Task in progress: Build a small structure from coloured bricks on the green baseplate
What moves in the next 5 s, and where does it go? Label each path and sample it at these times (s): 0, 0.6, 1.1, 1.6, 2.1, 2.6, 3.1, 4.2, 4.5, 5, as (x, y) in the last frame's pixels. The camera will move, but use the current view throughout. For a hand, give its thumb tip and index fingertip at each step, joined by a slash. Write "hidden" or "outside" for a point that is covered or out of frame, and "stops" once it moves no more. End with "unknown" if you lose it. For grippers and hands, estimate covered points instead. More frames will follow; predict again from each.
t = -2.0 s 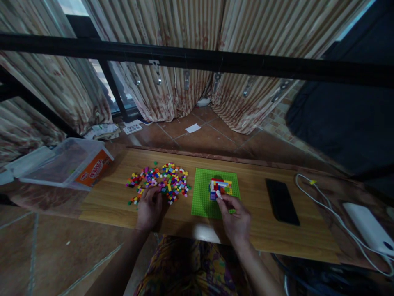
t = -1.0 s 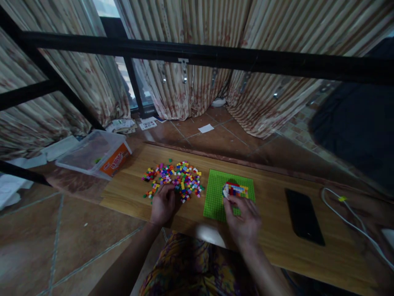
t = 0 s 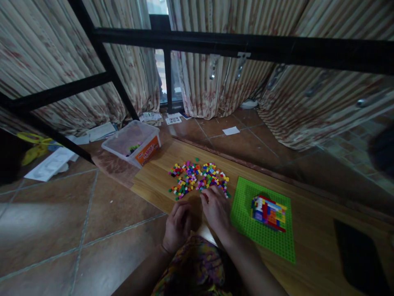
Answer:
small dark brick: hidden hidden hidden hidden (173, 179) (173, 174) (223, 209) (262, 202) (260, 203) (262, 206)
left hand: (188, 213)/(192, 209) (180, 202)/(182, 193) (179, 184)/(182, 178) (174, 171)/(177, 171) (170, 178)/(174, 174) (175, 176)/(174, 174) (218, 211)/(221, 206) (250, 218)/(257, 208) (251, 218)/(263, 208) (251, 219)/(261, 207)
right hand: (203, 194)/(200, 195) (189, 194)/(186, 194) (203, 196)/(199, 196) (207, 205)/(203, 205) (206, 207)/(201, 208) (210, 209)/(205, 210) (232, 215)/(224, 204) (268, 203)/(264, 202) (265, 205)/(263, 203) (274, 212)/(268, 204)

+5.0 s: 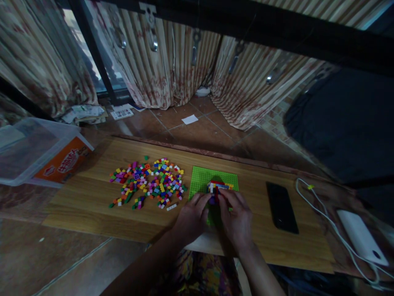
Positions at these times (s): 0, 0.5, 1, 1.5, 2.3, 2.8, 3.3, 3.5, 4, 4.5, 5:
left hand: (206, 210)/(213, 195) (207, 208)/(212, 192) (208, 207)/(214, 191) (207, 206)/(214, 191) (207, 208)/(215, 190) (211, 213)/(215, 191) (217, 218)/(212, 191) (217, 218)/(212, 191) (210, 215)/(212, 193) (204, 215)/(207, 199) (178, 215)/(180, 202)
right hand: (221, 197)/(217, 190) (220, 198)/(216, 191) (219, 199)/(215, 191) (219, 199)/(215, 190) (220, 199)/(215, 191) (221, 200)/(216, 190) (220, 200)/(216, 190) (220, 201)/(216, 191) (218, 201)/(216, 190) (214, 202)/(213, 191) (224, 213)/(221, 201)

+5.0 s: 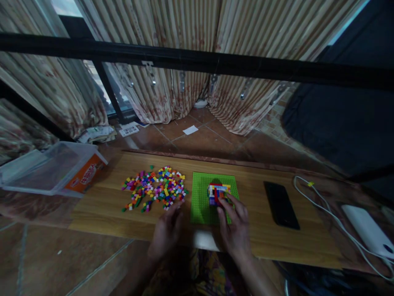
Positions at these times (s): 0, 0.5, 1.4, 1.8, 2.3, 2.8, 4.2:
small red brick: hidden hidden hidden hidden hidden (137, 183) (193, 222)
left hand: (182, 215)/(183, 204) (173, 214)/(175, 209) (132, 214)/(133, 208) (141, 198)/(139, 198) (145, 202)/(148, 199) (137, 186)/(140, 184) (195, 219)/(195, 221)
right hand: (221, 210)/(219, 200) (215, 247)/(210, 235) (201, 251)/(197, 244) (200, 249)/(197, 241) (200, 247)/(197, 237) (199, 245)/(196, 235) (198, 225)/(194, 222)

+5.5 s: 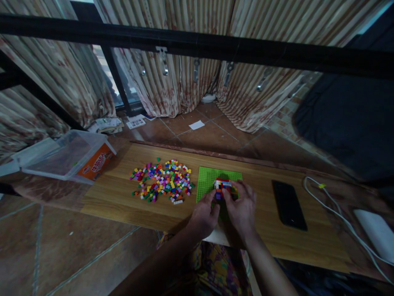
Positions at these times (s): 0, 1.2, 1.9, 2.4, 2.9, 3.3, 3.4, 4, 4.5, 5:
small magenta brick: hidden hidden hidden hidden (147, 167) (147, 165) (147, 166) (145, 171) (223, 210) (238, 210)
left hand: (219, 206)/(218, 191) (214, 212)/(214, 196) (141, 198)/(142, 191) (134, 184)/(135, 179) (144, 170)/(147, 164) (146, 169)/(149, 168) (146, 169)/(148, 167) (149, 171)/(147, 172) (225, 210)/(222, 207) (239, 207)/(233, 205)
right hand: (226, 190)/(230, 183) (222, 189)/(230, 180) (217, 206)/(230, 192) (219, 206)/(231, 193) (221, 207)/(231, 194) (225, 209)/(233, 196) (227, 209)/(234, 197) (233, 211)/(236, 200) (227, 217)/(224, 205) (237, 215)/(235, 205)

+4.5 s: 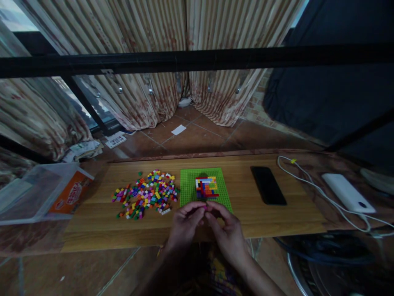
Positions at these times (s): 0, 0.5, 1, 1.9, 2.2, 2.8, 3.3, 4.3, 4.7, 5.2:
small magenta brick: (206, 209) (219, 205) (215, 183) (212, 183) (216, 182) (213, 183) stops
left hand: (206, 208)/(205, 206) (218, 203)/(215, 201) (206, 199)/(203, 196) (199, 198)/(199, 196) (198, 198)/(198, 196) (197, 199)/(197, 195) (198, 199)/(198, 191) (225, 203)/(216, 188) stops
right hand: (209, 215)/(206, 204) (218, 210)/(216, 201) (216, 186)/(213, 181) (214, 186)/(212, 181) (218, 181)/(217, 179) (212, 182)/(215, 179) stops

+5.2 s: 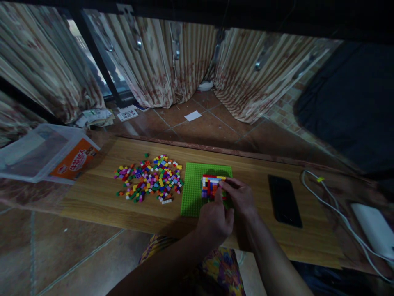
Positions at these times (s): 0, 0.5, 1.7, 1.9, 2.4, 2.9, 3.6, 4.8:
long white brick: (166, 201) (166, 201) (184, 207) (221, 195) (219, 188) stops
left hand: (232, 211)/(224, 191) (213, 225)/(213, 205) (160, 230)/(165, 220) (172, 225)/(176, 215) (176, 219)/(180, 211) stops
right hand: (219, 182)/(222, 180) (237, 186)/(235, 188) (188, 210)/(186, 210) (221, 202)/(221, 199) (220, 193)/(219, 190) (219, 192)/(217, 189) (224, 196)/(220, 188) (228, 208)/(219, 186)

